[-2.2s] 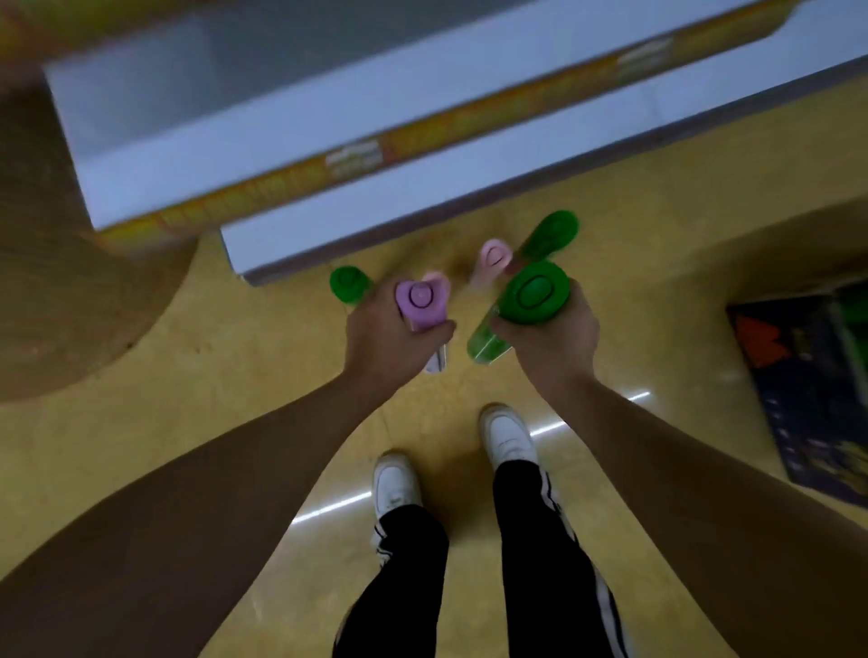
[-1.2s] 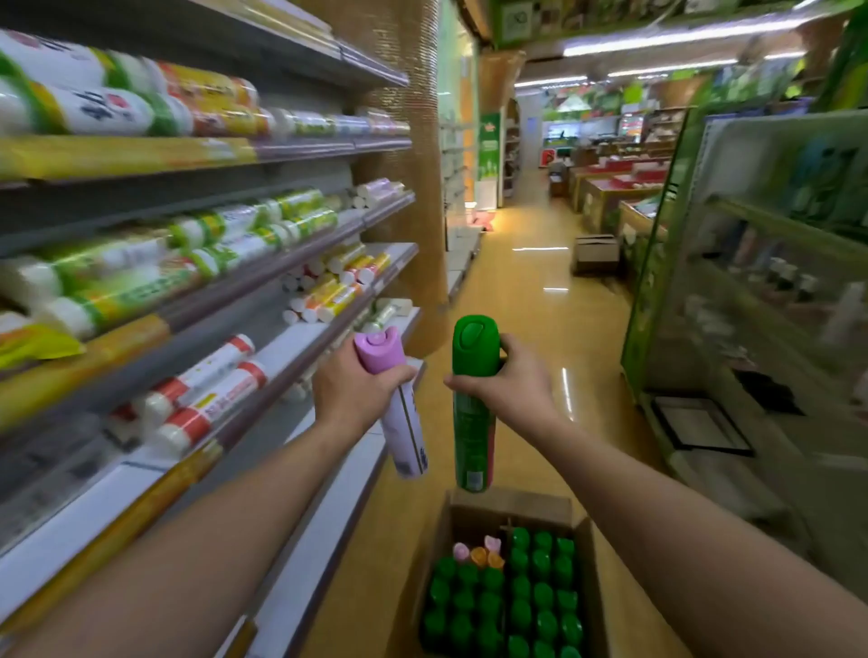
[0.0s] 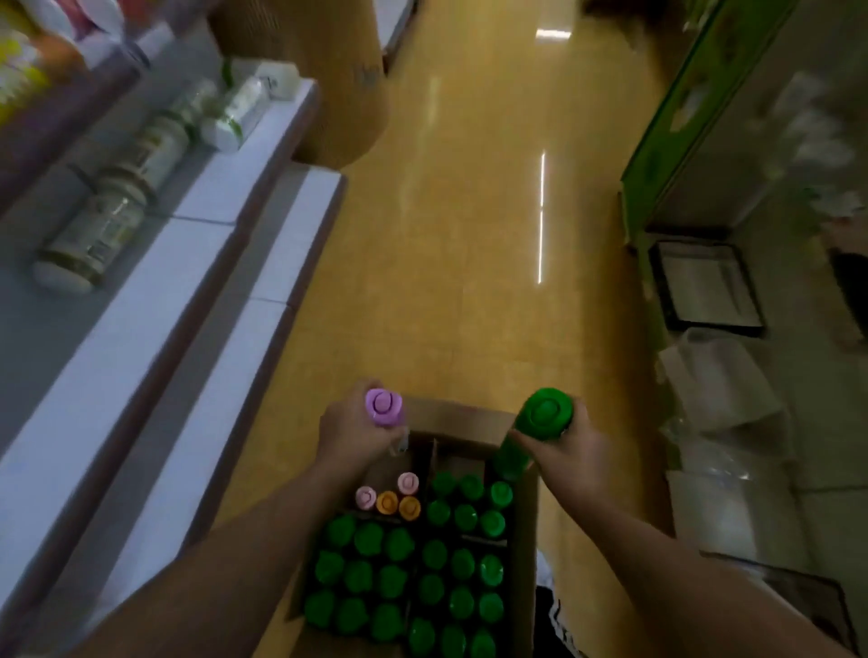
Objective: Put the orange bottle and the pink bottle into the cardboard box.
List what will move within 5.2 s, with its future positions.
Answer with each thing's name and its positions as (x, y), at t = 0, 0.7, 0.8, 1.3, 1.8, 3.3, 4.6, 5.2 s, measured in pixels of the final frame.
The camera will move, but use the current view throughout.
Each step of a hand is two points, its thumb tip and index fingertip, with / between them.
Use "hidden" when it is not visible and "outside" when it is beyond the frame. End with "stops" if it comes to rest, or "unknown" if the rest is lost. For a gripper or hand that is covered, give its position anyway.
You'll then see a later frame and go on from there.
purple-capped spray can: (387, 414) (386, 459) (390, 464) (397, 475) (398, 475) hidden hidden hidden
green spray can: (534, 429) (499, 448) (496, 451) (488, 458) (491, 460) hidden hidden hidden
left hand: (412, 432)/(389, 395) (393, 474)/(384, 450) (398, 481)/(388, 457) (405, 491)/(394, 471) (398, 493)/(397, 468) unknown
right hand: (508, 436)/(552, 400) (493, 462)/(512, 433) (492, 467)/(505, 439) (488, 473)/(501, 453) (487, 471)/(506, 447) unknown

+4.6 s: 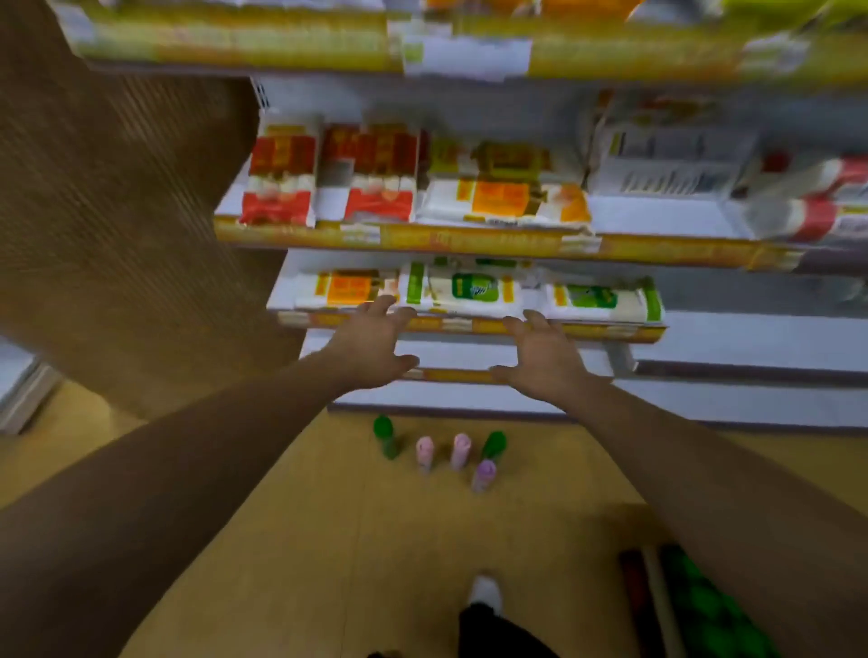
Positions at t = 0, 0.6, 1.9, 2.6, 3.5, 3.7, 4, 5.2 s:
green spray can: (385, 436) (385, 436) (453, 390) outside outside outside outside outside
pink-capped spray can: (425, 453) (425, 453) (487, 428) outside outside outside outside outside
left hand: (418, 357)/(409, 304) (386, 457)/(366, 429) (468, 395)/(461, 376) outside outside outside outside outside
right hand: (488, 368)/(505, 318) (428, 459)/(448, 433) (480, 424)/(496, 422) outside outside outside outside outside

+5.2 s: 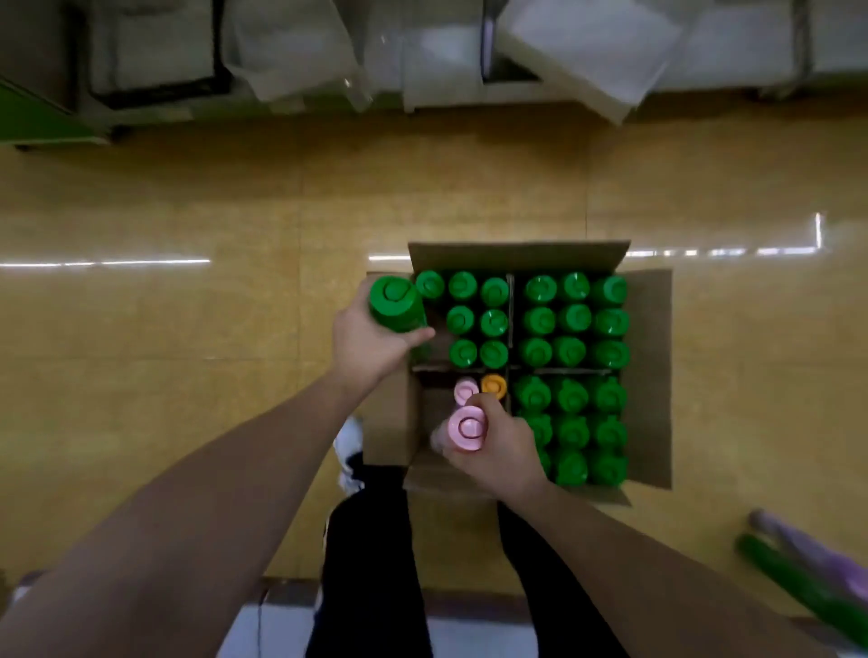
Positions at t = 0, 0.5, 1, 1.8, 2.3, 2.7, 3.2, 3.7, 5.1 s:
green spray can: (397, 305) (423, 324) (431, 328) (424, 314) stops
pink-capped spray can: (462, 429) (454, 460) (465, 454) stops
left hand: (435, 331)/(394, 289) (441, 346)/(416, 310) (443, 346)/(427, 315) (438, 336)/(413, 307) (469, 318)/(440, 235) unknown
right hand: (448, 446)/(466, 417) (443, 474)/(461, 457) (449, 468)/(476, 457) (462, 459)/(481, 441) (516, 384)/(551, 348) outside unknown

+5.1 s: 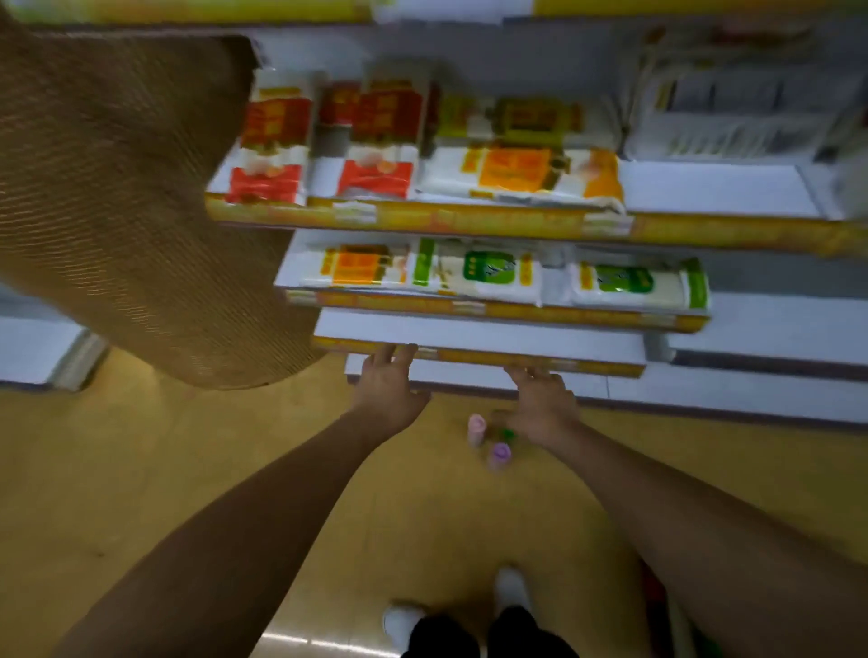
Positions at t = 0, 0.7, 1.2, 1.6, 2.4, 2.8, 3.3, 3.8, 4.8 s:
pink-capped spray can: (476, 430) (476, 430) (483, 430) (532, 456) outside outside outside outside outside
purple-capped spray can: (500, 456) (500, 456) (505, 466) (571, 498) outside outside outside outside outside
left hand: (431, 392)/(410, 342) (473, 443)/(454, 411) (490, 443)/(485, 424) (537, 473)/(539, 450) outside outside outside (862, 616)/outside outside
right hand: (485, 415)/(506, 368) (499, 478)/(526, 460) (496, 464)/(508, 457) (558, 491)/(576, 490) outside outside outside (867, 619)/outside outside

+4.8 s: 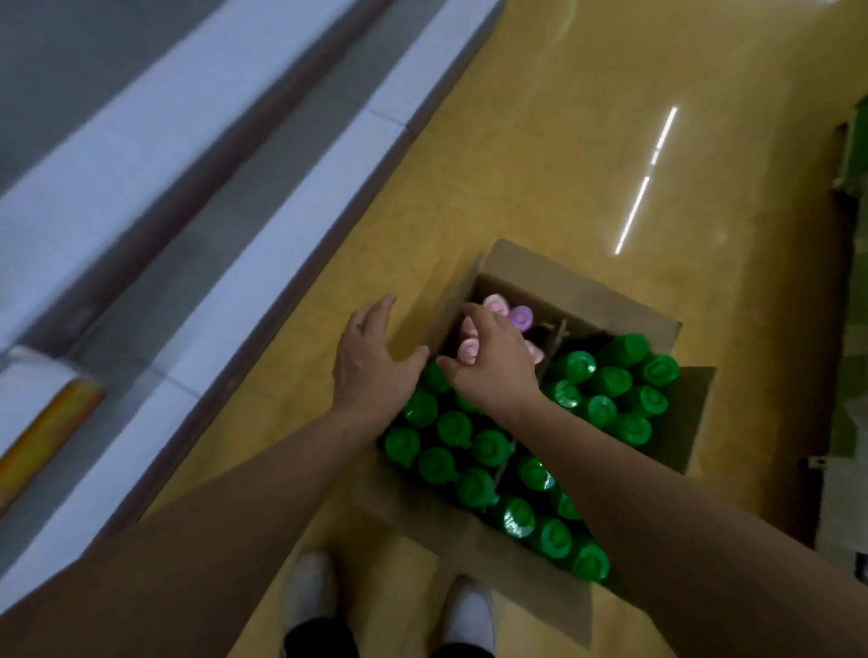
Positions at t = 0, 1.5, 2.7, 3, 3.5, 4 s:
green spray can: hidden (60, 640) (637, 282) (629, 295) (589, 323) (589, 326)
left hand: (424, 345)/(388, 294) outside (459, 360)/(434, 310) (499, 349)/(482, 302) (529, 361)/(511, 322) (526, 368)/(510, 323)
right hand: (438, 360)/(461, 311) (80, 637)/(105, 580) (619, 285)/(667, 264) (608, 301)/(646, 285) (575, 344)/(601, 315) (587, 342)/(606, 314)

